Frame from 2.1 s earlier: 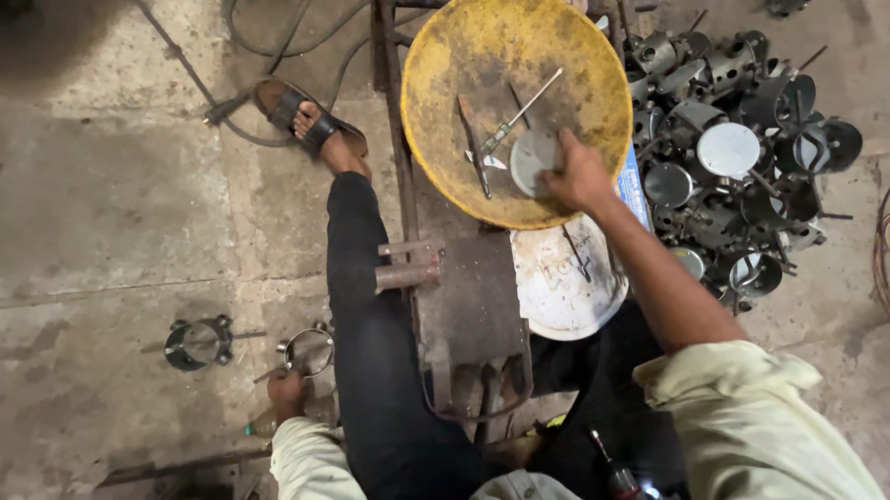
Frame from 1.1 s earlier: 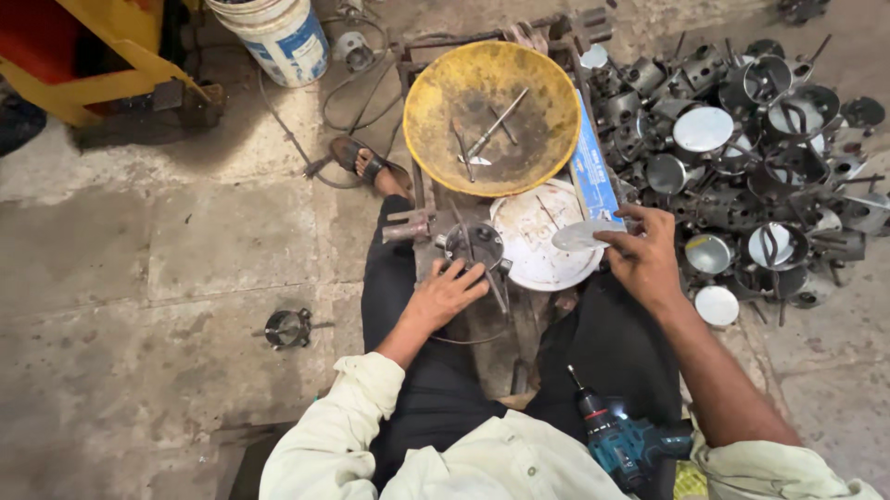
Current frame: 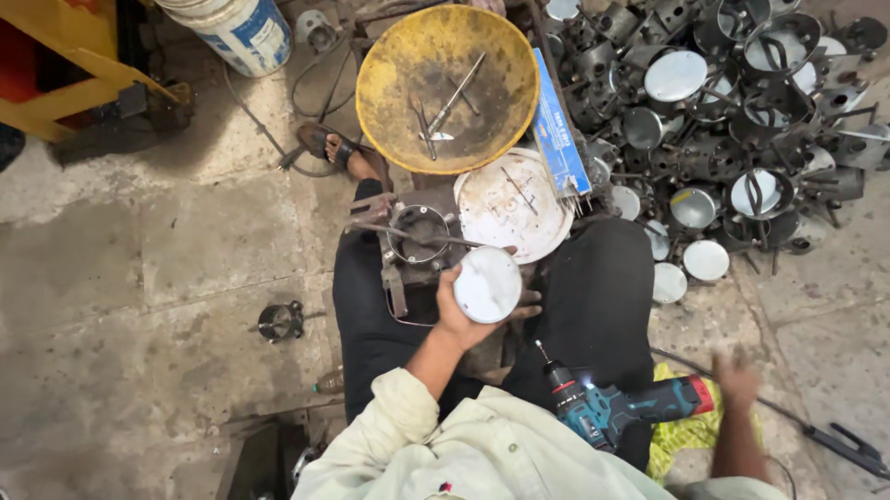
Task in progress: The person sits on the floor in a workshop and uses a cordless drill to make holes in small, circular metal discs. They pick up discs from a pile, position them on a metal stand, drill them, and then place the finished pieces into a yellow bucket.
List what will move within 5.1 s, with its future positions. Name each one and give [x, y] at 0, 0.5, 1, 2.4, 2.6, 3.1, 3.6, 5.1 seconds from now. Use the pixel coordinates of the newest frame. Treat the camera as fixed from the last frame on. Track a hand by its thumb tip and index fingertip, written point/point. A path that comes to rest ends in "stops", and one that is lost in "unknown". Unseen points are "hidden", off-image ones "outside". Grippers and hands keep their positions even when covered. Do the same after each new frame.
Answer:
round silver metal disc: [488, 285] [503, 277] hidden [457, 249] [421, 243] [418, 253] [429, 257] [429, 257]
yellow striped cloth: [691, 421] [725, 406] [646, 278] [725, 380] [681, 380] stops
teal cordless drill: [605, 408] [605, 408] [605, 408] [605, 408] [605, 408] [605, 408] [605, 408] [548, 350]
left hand: [456, 266]/[513, 253] [465, 249]/[521, 239] [586, 231]/[638, 238] [433, 217]/[436, 211] [409, 213]/[411, 209] [439, 229]/[437, 220] [495, 253]/[503, 238] [451, 278]/[465, 275]
right hand: [719, 339]/[753, 333] [787, 384]/[788, 381] [600, 331]/[598, 305] [786, 361]/[809, 342] [731, 342]/[751, 328] [621, 431]/[635, 352] [641, 457]/[587, 391] [515, 386]/[512, 363]

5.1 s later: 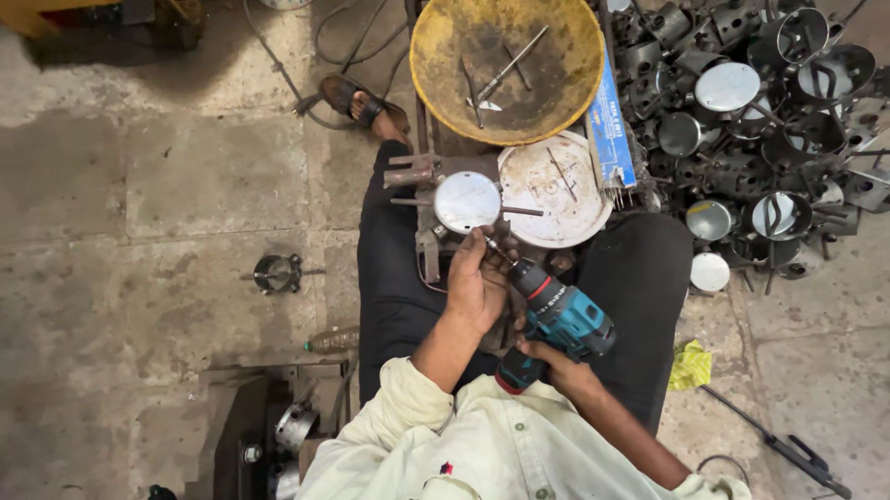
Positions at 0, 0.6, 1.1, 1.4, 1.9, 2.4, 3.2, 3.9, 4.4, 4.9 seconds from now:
round silver metal disc: [467, 203] [467, 203] [467, 203] [460, 218] [468, 227] [466, 227] [475, 226] stops
dark metal ring with rods and bolts: [466, 210] [466, 210] [466, 210] [456, 226] [463, 234] [462, 232] [473, 231] stops
teal cordless drill: [562, 317] [564, 320] [610, 293] [631, 274] [562, 250] [545, 252] [545, 271] [517, 250] [507, 236] [512, 213]
left hand: [474, 232]/[488, 232] [482, 234]/[497, 230] [515, 255]/[495, 217] [477, 256]/[454, 174] [483, 268]/[459, 207] [486, 272]/[459, 206] [484, 265]/[462, 207] [485, 261]/[461, 209] [488, 260]/[465, 210] [491, 257]/[469, 205]
right hand: [522, 348]/[521, 325] [526, 351]/[525, 327] [583, 329]/[581, 298] [612, 306]/[613, 276] [564, 286]/[576, 261] [550, 281]/[557, 256] [546, 297]/[551, 270] [534, 271]/[530, 239] [546, 258]/[543, 225] [560, 227]/[566, 203]

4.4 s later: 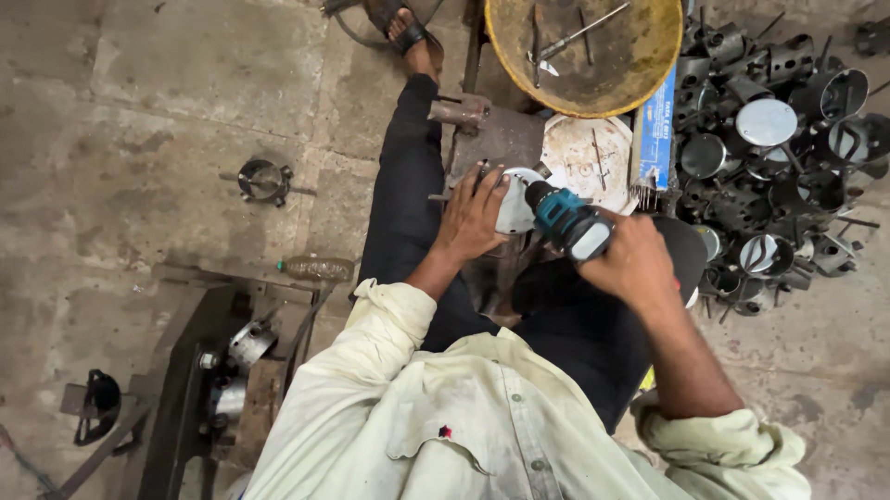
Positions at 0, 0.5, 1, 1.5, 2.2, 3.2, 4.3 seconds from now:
teal cordless drill: [569, 221] [581, 196] [561, 136] [559, 130] [720, 225] [741, 286] [592, 322]
left hand: [507, 235]/[507, 178] [512, 233]/[511, 174] [517, 225]/[503, 169] [514, 226]/[506, 166] [521, 236]/[506, 157] [601, 231]/[621, 215] [535, 230]/[542, 232]
right hand: [586, 251]/[589, 218] [604, 224]/[617, 201] [586, 166]/[583, 136] [593, 160]/[591, 137] [686, 240]/[684, 215] [718, 289]/[718, 256] [560, 346]/[556, 308]

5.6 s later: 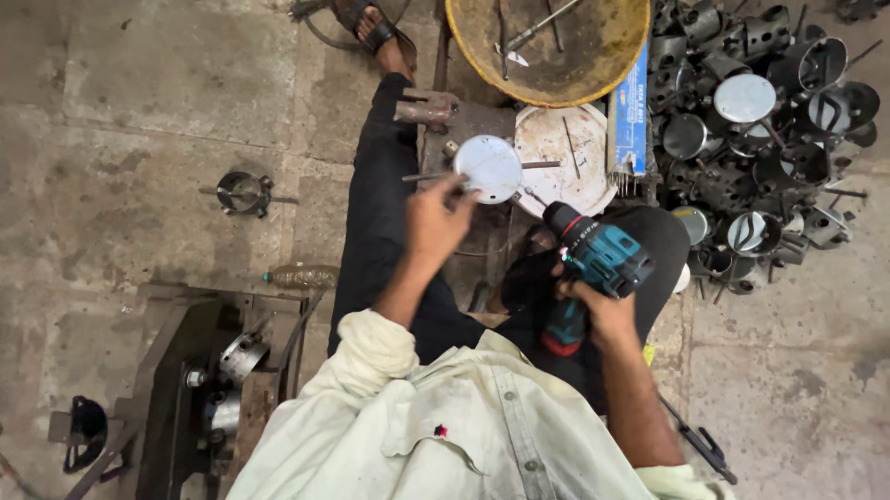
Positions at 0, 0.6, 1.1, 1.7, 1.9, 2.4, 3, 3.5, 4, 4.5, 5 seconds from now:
round silver metal disc: [487, 169] [481, 176] [480, 180] [481, 178] [481, 177] [481, 177] [485, 178] [489, 172] [501, 183] [501, 188] [505, 191]
dark metal ring with rods and bolts: [485, 176] [480, 183] [479, 188] [479, 185] [480, 184] [479, 184] [482, 185] [486, 180] [499, 189] [497, 193] [503, 196]
teal cordless drill: [601, 260] [590, 259] [579, 255] [557, 247] [551, 244] [544, 228] [561, 216] [601, 188] [623, 202] [610, 205] [587, 193]
left hand: [478, 198]/[465, 178] [485, 219]/[451, 147] [484, 225]/[454, 167] [489, 222]/[452, 165] [490, 220]/[456, 168] [490, 219]/[469, 170] [491, 220]/[473, 181] [497, 213]/[453, 154] [483, 207]/[459, 176] [492, 212]/[459, 159] [504, 231]/[480, 155]
right hand: [569, 284]/[568, 263] [571, 286]/[583, 270] [589, 281]/[575, 246] [573, 269]/[556, 227] [569, 265]/[554, 222] [568, 252]/[553, 214] [594, 236]/[586, 192] [611, 238]/[606, 207] [589, 226]/[593, 197] [574, 223]/[587, 196] [553, 210]/[564, 199]

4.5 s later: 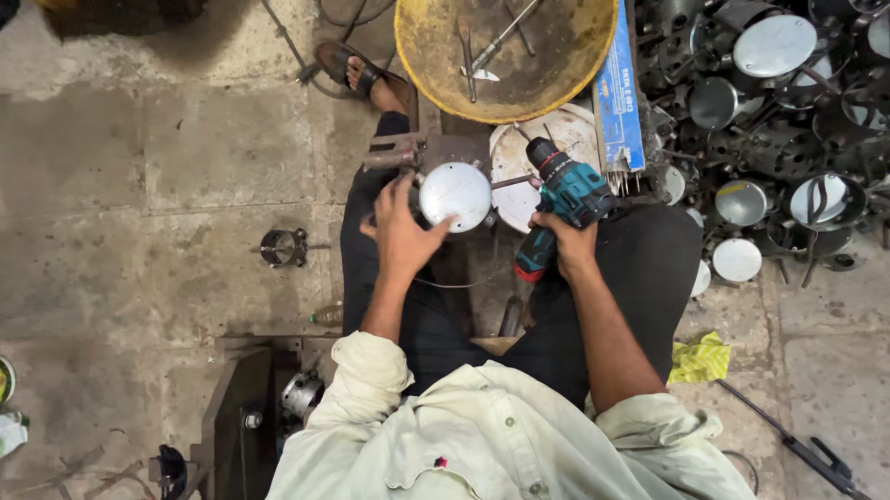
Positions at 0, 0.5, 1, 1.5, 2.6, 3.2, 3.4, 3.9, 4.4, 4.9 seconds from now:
round silver metal disc: [455, 197] [458, 199] [461, 201] [465, 196] [468, 191] stops
dark metal ring with rods and bolts: [452, 203] [457, 205] [460, 207] [463, 202] [466, 197] stops
teal cordless drill: [569, 193] [549, 184] [563, 189] [620, 147] [530, 168] [534, 174] [537, 173] [505, 130] [505, 125] [532, 116]
left hand: [453, 221]/[410, 178] [466, 238]/[428, 170] [463, 245]/[434, 170] [475, 238]/[436, 166] [485, 231]/[443, 160] [487, 231]/[458, 162] [487, 231]/[459, 162] [489, 233]/[448, 161] stops
right hand: [536, 217]/[546, 188] [519, 207]/[530, 195] [531, 211]/[546, 194] [589, 132]/[589, 124] [501, 203]/[514, 180] [514, 210]/[522, 192] [516, 211]/[524, 197] [518, 178]/[519, 136] [523, 172]/[522, 133] [515, 168]/[515, 139]

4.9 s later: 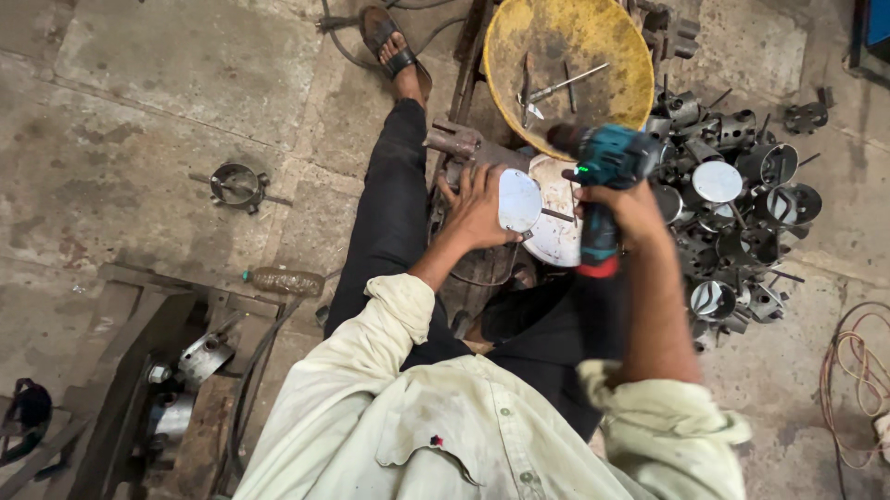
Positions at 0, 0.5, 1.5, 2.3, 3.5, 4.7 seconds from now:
teal cordless drill: [610, 160] [622, 232] [601, 290] [573, 287] [575, 263] [574, 248]
left hand: [518, 240]/[500, 164] [511, 237]/[500, 164] [500, 246]/[515, 181] [502, 242]/[514, 183] stops
right hand: [579, 197]/[582, 173] [584, 249]/[594, 229] [575, 304]/[589, 293] [556, 309]/[571, 295] [562, 294]/[575, 264] [601, 280]/[605, 244]

